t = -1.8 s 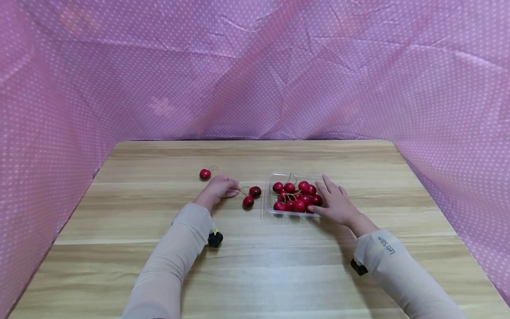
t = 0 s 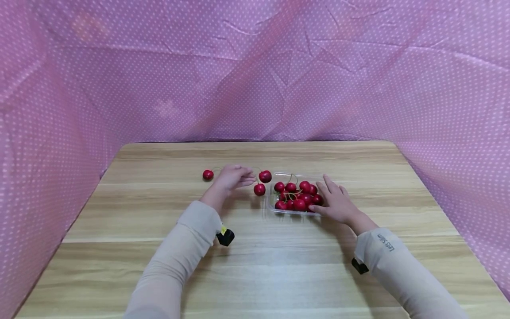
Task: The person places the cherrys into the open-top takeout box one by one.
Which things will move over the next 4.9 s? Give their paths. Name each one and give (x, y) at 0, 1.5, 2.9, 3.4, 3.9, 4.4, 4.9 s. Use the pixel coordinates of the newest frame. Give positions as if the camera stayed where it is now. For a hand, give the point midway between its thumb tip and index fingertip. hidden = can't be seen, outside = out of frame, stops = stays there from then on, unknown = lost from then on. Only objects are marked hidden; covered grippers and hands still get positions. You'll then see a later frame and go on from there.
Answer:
pair of red cherries joined at the stems: (262, 183) (281, 196) (282, 201) stops
left hand: (247, 170) (273, 181) (257, 175) (240, 169) (217, 156) (208, 157) (208, 162)

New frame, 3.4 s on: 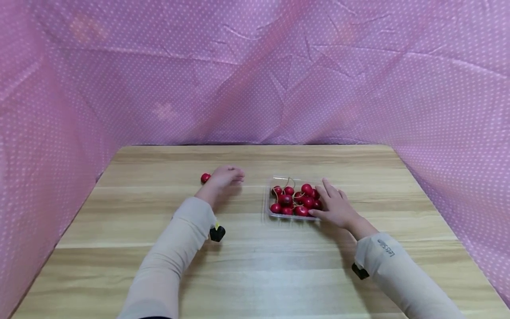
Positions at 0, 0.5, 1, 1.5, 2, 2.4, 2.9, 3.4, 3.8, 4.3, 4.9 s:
single red cherry: (206, 178) (206, 178) (206, 178) (206, 178) (212, 182) (214, 184) (221, 183) (238, 180) (255, 183) (276, 186) (291, 190)
left hand: (239, 173) (216, 160) (207, 160) (207, 166) (209, 171) (210, 173) (217, 172) (229, 170) (247, 172) (268, 174) (284, 178)

